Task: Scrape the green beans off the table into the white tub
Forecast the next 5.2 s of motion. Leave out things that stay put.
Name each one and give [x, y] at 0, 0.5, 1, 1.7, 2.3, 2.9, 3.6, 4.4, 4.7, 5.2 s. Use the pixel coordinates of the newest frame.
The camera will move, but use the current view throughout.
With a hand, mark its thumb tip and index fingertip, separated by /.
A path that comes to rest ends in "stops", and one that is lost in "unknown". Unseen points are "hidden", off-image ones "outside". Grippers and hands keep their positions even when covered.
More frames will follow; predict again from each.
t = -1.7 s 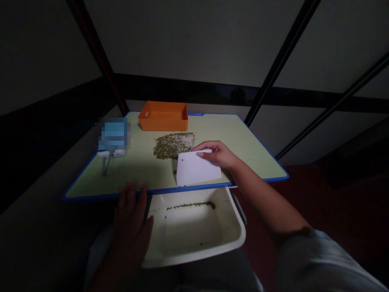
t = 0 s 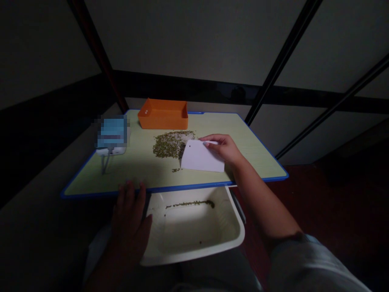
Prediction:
white plastic scraper: [203, 157] [202, 159] [200, 165] [199, 166] [202, 156] [200, 157] [200, 159] [200, 161] [204, 155] [202, 178]
right hand: [203, 144]/[200, 142] [202, 147]/[198, 144] [198, 153]/[195, 150] [197, 154]/[194, 150] [202, 144]/[199, 141] [200, 146]/[196, 143] [200, 148]/[197, 145] [200, 150]/[197, 146] [208, 144]/[206, 140] [211, 165]/[204, 161]

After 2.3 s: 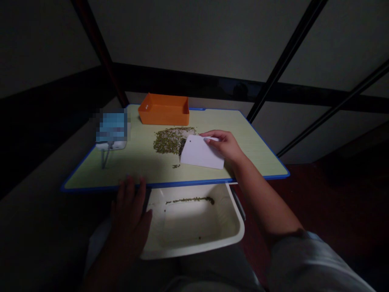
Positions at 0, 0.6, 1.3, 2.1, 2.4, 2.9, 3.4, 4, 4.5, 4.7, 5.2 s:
white plastic scraper: [202, 152] [201, 154] [201, 156] [201, 158] [204, 151] [202, 174] [203, 176] [214, 171] [210, 174] [220, 171] [253, 154]
right hand: [203, 140]/[200, 137] [201, 142]/[197, 139] [201, 144]/[198, 141] [200, 146]/[198, 142] [210, 140]/[208, 136] [212, 162]/[205, 158] [215, 167]/[206, 161] [226, 161]/[219, 155] [222, 165]/[215, 157] [232, 164]/[226, 156] [265, 147]/[265, 138]

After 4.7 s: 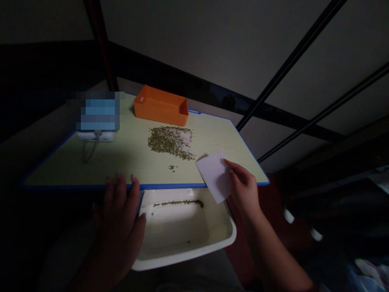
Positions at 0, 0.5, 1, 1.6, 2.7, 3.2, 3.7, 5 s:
white plastic scraper: [215, 176] [245, 162] [202, 175] [217, 156] [234, 150] [199, 156] [200, 161] [194, 164]
right hand: [227, 170]/[222, 162] [256, 157]/[256, 149] [224, 196]/[211, 179] [230, 172]/[218, 158] [245, 152]/[240, 141] [210, 147]/[207, 142] [205, 150]/[202, 147] [196, 152]/[193, 149]

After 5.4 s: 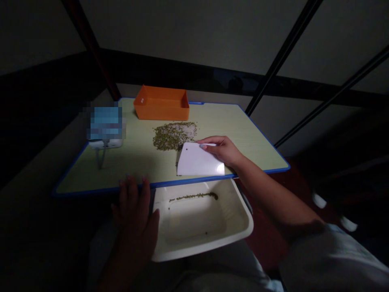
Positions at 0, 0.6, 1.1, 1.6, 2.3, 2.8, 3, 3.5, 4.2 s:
white plastic scraper: [200, 160] [201, 163] [201, 162] [198, 163] [204, 151] [202, 155] [201, 155] [200, 156] [204, 158]
right hand: [199, 147]/[197, 144] [199, 150]/[197, 145] [200, 149]/[199, 145] [199, 150]/[195, 146] [209, 141]/[207, 136] [206, 142]/[203, 140] [206, 142]/[202, 140] [206, 143]/[202, 141] [209, 145]/[205, 142]

